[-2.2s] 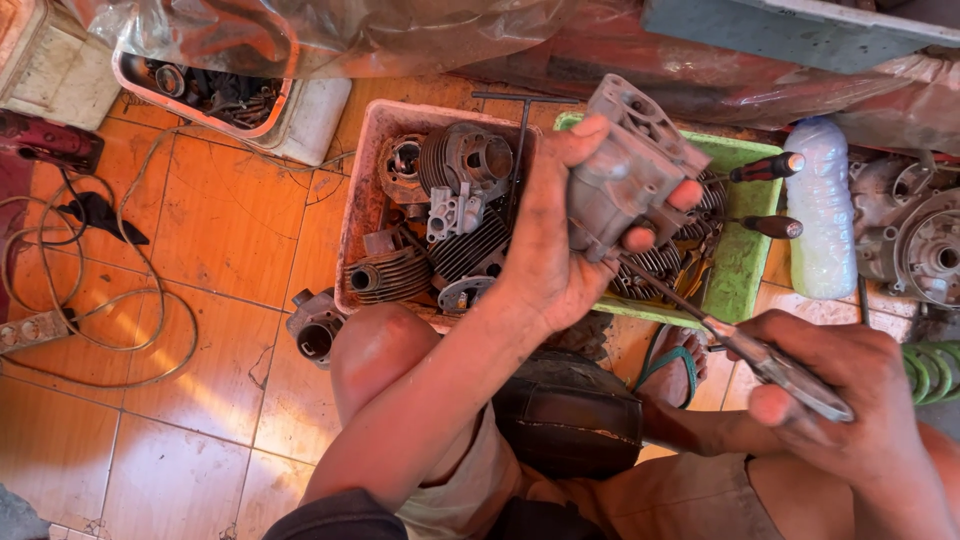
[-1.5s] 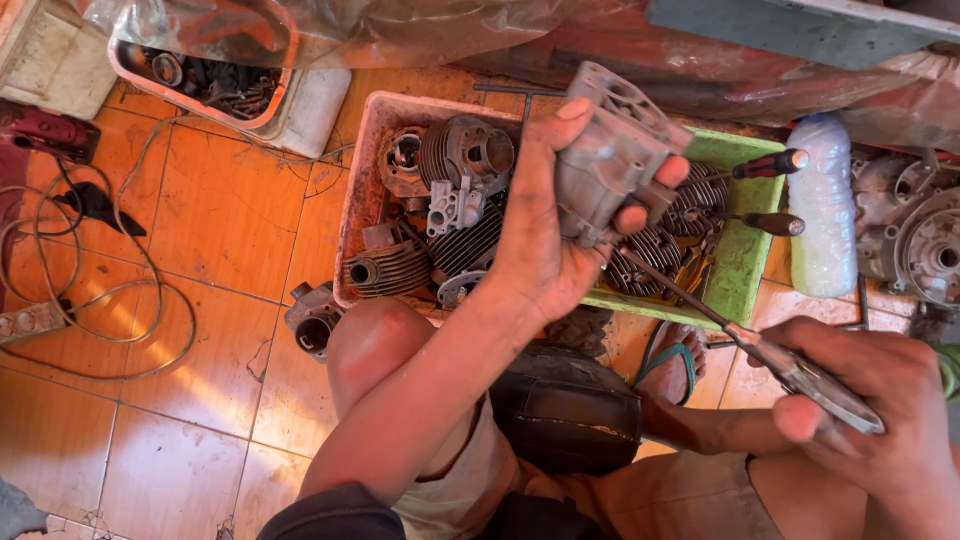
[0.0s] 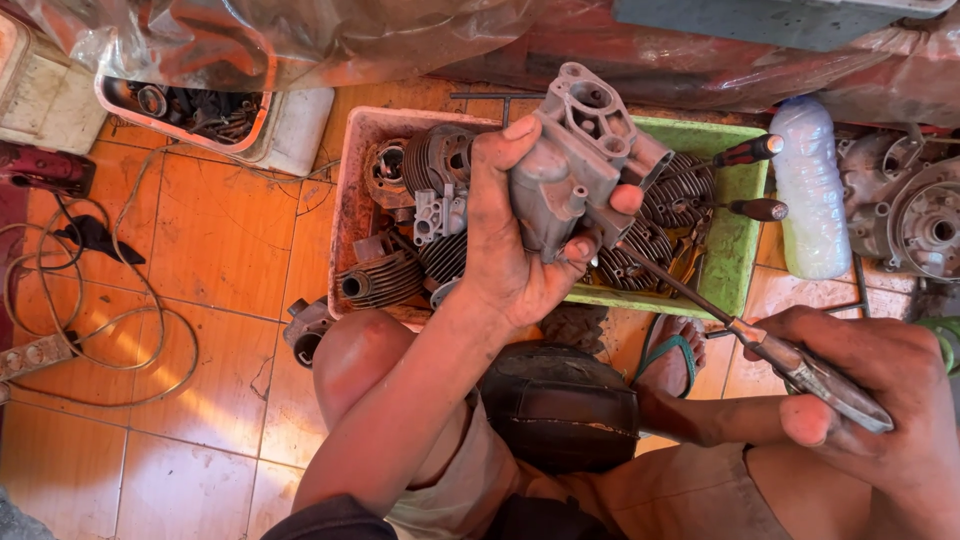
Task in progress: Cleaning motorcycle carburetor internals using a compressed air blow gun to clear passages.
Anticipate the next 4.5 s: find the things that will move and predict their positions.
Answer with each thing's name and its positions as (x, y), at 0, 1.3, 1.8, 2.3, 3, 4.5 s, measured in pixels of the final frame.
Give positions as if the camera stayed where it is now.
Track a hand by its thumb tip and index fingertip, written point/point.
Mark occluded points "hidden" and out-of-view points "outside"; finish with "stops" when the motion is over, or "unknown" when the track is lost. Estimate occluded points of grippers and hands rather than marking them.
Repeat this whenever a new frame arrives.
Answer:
grey metal carburetor body: (579, 162) (587, 166) (591, 168) (593, 169) (560, 151) (638, 152)
metal air blow gun with long nozzle: (795, 364) (803, 360) (800, 359) (793, 358) (830, 358) (815, 345)
left hand: (521, 127)/(612, 136) (534, 125)/(622, 134) (537, 127)/(620, 136) (540, 129)/(622, 139) (502, 118)/(593, 117) (611, 207)/(679, 118)
right hand: (805, 426)/(752, 354) (799, 423)/(759, 330) (797, 428)/(754, 331) (794, 426)/(749, 328) (838, 421)/(769, 328) (789, 443)/(799, 289)

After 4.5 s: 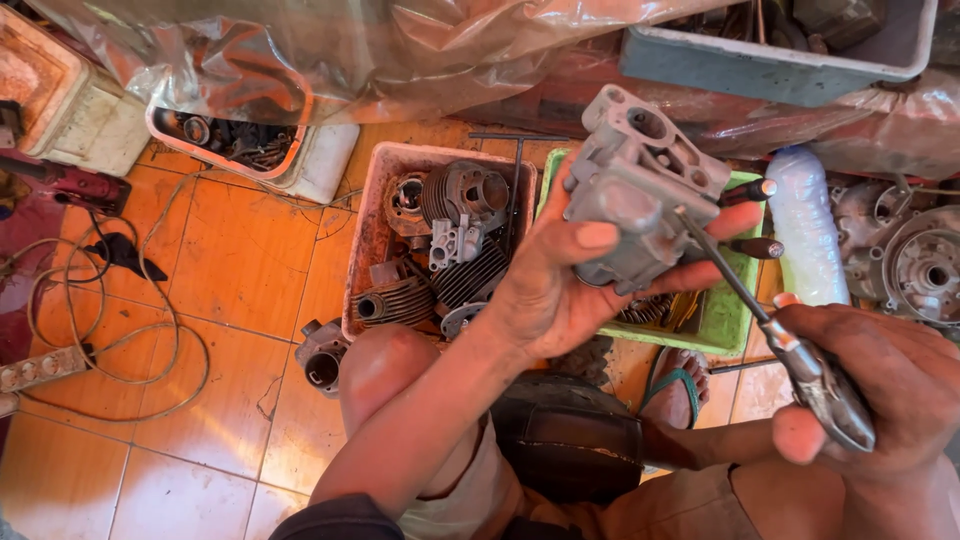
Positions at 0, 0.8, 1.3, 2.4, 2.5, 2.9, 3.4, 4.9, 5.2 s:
grey metal carburetor body: (641, 187) (726, 297) (795, 322) (651, 246) (641, 229) (640, 244) (637, 241) (631, 238) (623, 238)
metal air blow gun with long nozzle: (802, 364) (823, 305) outside (843, 385) (808, 391) (789, 401) (784, 393) (789, 381) (823, 405)
left hand: (618, 231)/(675, 161) (666, 297)/(723, 276) (714, 324)/(765, 310) (702, 322)/(633, 168) (685, 303)/(617, 144) (651, 311)/(614, 164) (642, 304)/(609, 162) (632, 302)/(613, 163) (652, 320)/(619, 167)
right hand: (781, 453)/(788, 316) (729, 362)/(780, 293) (823, 354)/(868, 299) (791, 418)/(822, 334) (764, 424)/(783, 343) (743, 434)/(759, 358) (741, 424)/(752, 355) (749, 411)/(756, 340) (782, 445)/(779, 355)

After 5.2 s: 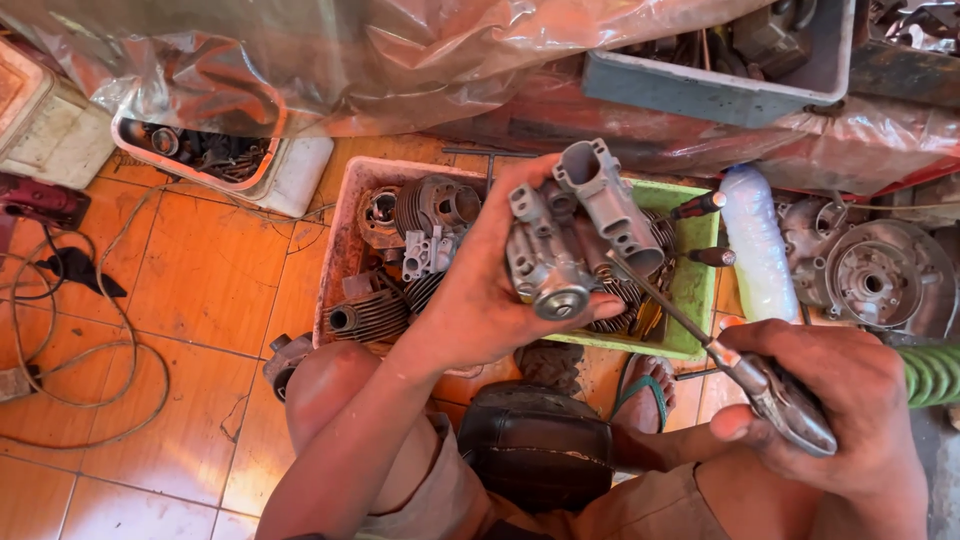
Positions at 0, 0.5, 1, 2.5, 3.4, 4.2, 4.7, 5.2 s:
grey metal carburetor body: (579, 233) (552, 196) (501, 187) (599, 228) (577, 287) (581, 281) stops
metal air blow gun with long nozzle: (765, 390) (759, 399) (726, 408) (785, 392) (686, 343) (705, 343) (706, 394) (717, 398)
left hand: (607, 310)/(572, 166) (560, 272)/(535, 160) (424, 201)/(560, 159) (624, 293)/(586, 185) (496, 226)/(619, 243) (501, 242)/(602, 240) (514, 230)/(566, 231) (512, 234)/(572, 236)
right hand: (730, 428)/(726, 346) (731, 433)/(721, 356) (685, 460)/(693, 375) (740, 446)/(759, 330) (625, 379)/(652, 306) (648, 365)/(675, 292) (661, 431)/(675, 364) (667, 438)/(684, 372)

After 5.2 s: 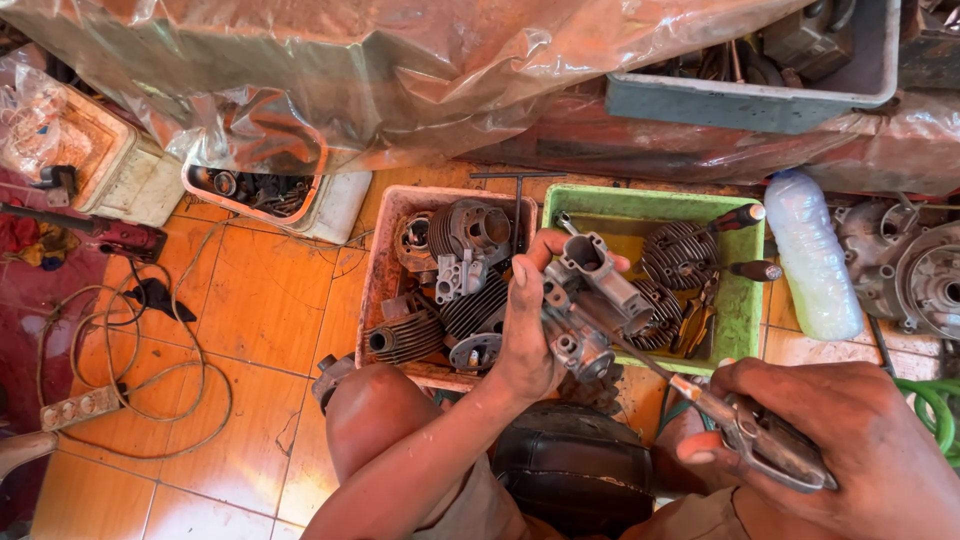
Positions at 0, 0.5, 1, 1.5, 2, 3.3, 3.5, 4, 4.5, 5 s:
grey metal carburetor body: (591, 303) (589, 302) (591, 302) (592, 296) (590, 297) (590, 297) (583, 294) (588, 292) (589, 294) (571, 279)
metal air blow gun with long nozzle: (746, 428) (732, 437) (722, 438) (670, 430) (664, 447) (699, 450) (702, 458) (692, 457) stops
left hand: (524, 265)/(586, 263) (530, 269)/(576, 262) (542, 260)/(587, 261) (543, 242)/(616, 261) (532, 243)/(622, 256) (497, 266)/(610, 248) (471, 261)/(602, 242) (463, 283)/(612, 222) (463, 293)/(617, 232) (442, 233)/(617, 219)
right hand: (693, 468)/(710, 399) (685, 454)/(690, 434) (686, 460)/(691, 424) (634, 446)/(687, 404) (623, 478)/(683, 403) (654, 461)/(704, 408) (660, 468)/(711, 434) (683, 449)/(706, 427) (660, 467)/(712, 433) (638, 466)/(687, 403)

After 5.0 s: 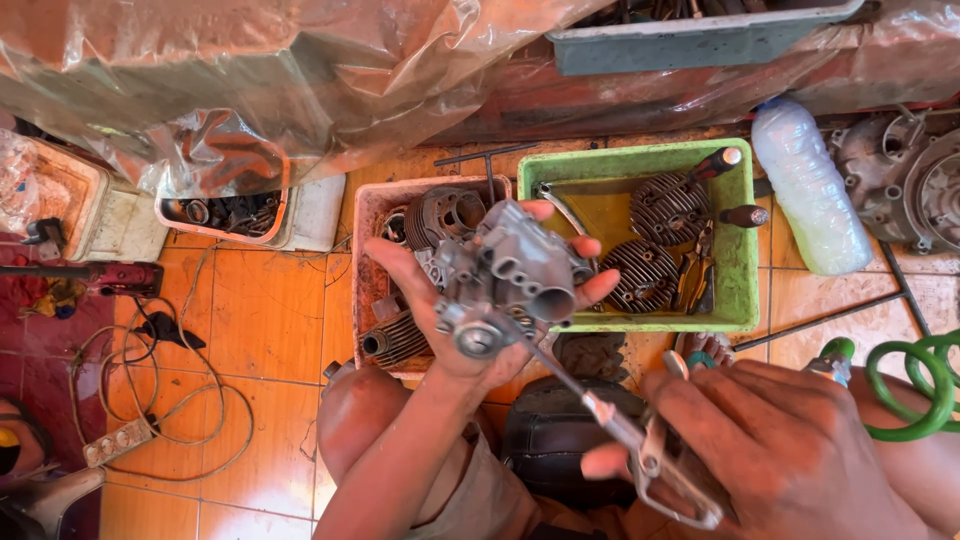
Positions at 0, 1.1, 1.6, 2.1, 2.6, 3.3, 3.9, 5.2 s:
grey metal carburetor body: (507, 279) (528, 311) (563, 329) (556, 348) (575, 415) (565, 349) (520, 318) (512, 331)
metal air blow gun with long nozzle: (653, 457) (641, 451) (622, 462) (687, 354) (651, 351) (659, 306) (818, 444) (758, 396)
left hand: (369, 251)/(544, 209) (433, 249)/(575, 243) (427, 256)/(598, 254) (445, 249)/(582, 284) (484, 262)/(682, 331) (495, 259)/(627, 287) (466, 244)/(546, 272) (502, 342)/(539, 253)
right hand: (597, 465)/(642, 393) (636, 425)/(642, 392) (590, 479)/(618, 397) (623, 397)/(663, 297) (632, 476)/(582, 281) (616, 333)/(615, 303) (811, 509)/(780, 445) (705, 423)/(718, 364)

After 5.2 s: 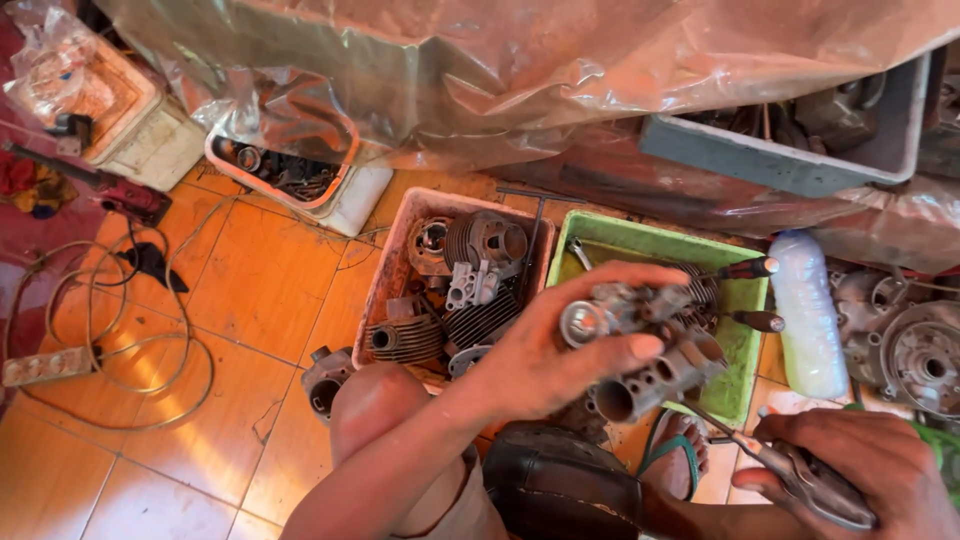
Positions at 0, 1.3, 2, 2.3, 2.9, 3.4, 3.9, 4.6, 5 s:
grey metal carburetor body: (645, 348) (635, 331) (613, 325) (617, 328) (617, 336) (624, 339) (615, 332) (604, 483) (613, 400)
metal air blow gun with long nozzle: (795, 472) (788, 458) (770, 463) (773, 469) (749, 462) (756, 468) (746, 461) (705, 529) (725, 507)
left hand: (648, 354)/(679, 288) (621, 307)/(629, 274) (590, 302)/(576, 282) (595, 311)/(576, 292) (605, 316)/(566, 286) (611, 320)/(566, 291) (605, 311)/(571, 285) (474, 397)/(587, 468) (606, 405)/(590, 340)
right hand: (738, 487)/(761, 436) (750, 476)/(767, 424) (711, 474)/(751, 422) (731, 490)/(756, 427) (683, 483)/(732, 417) (701, 498)/(742, 418) (674, 474)/(722, 419) (664, 506)/(737, 476) (660, 495)/(721, 446)

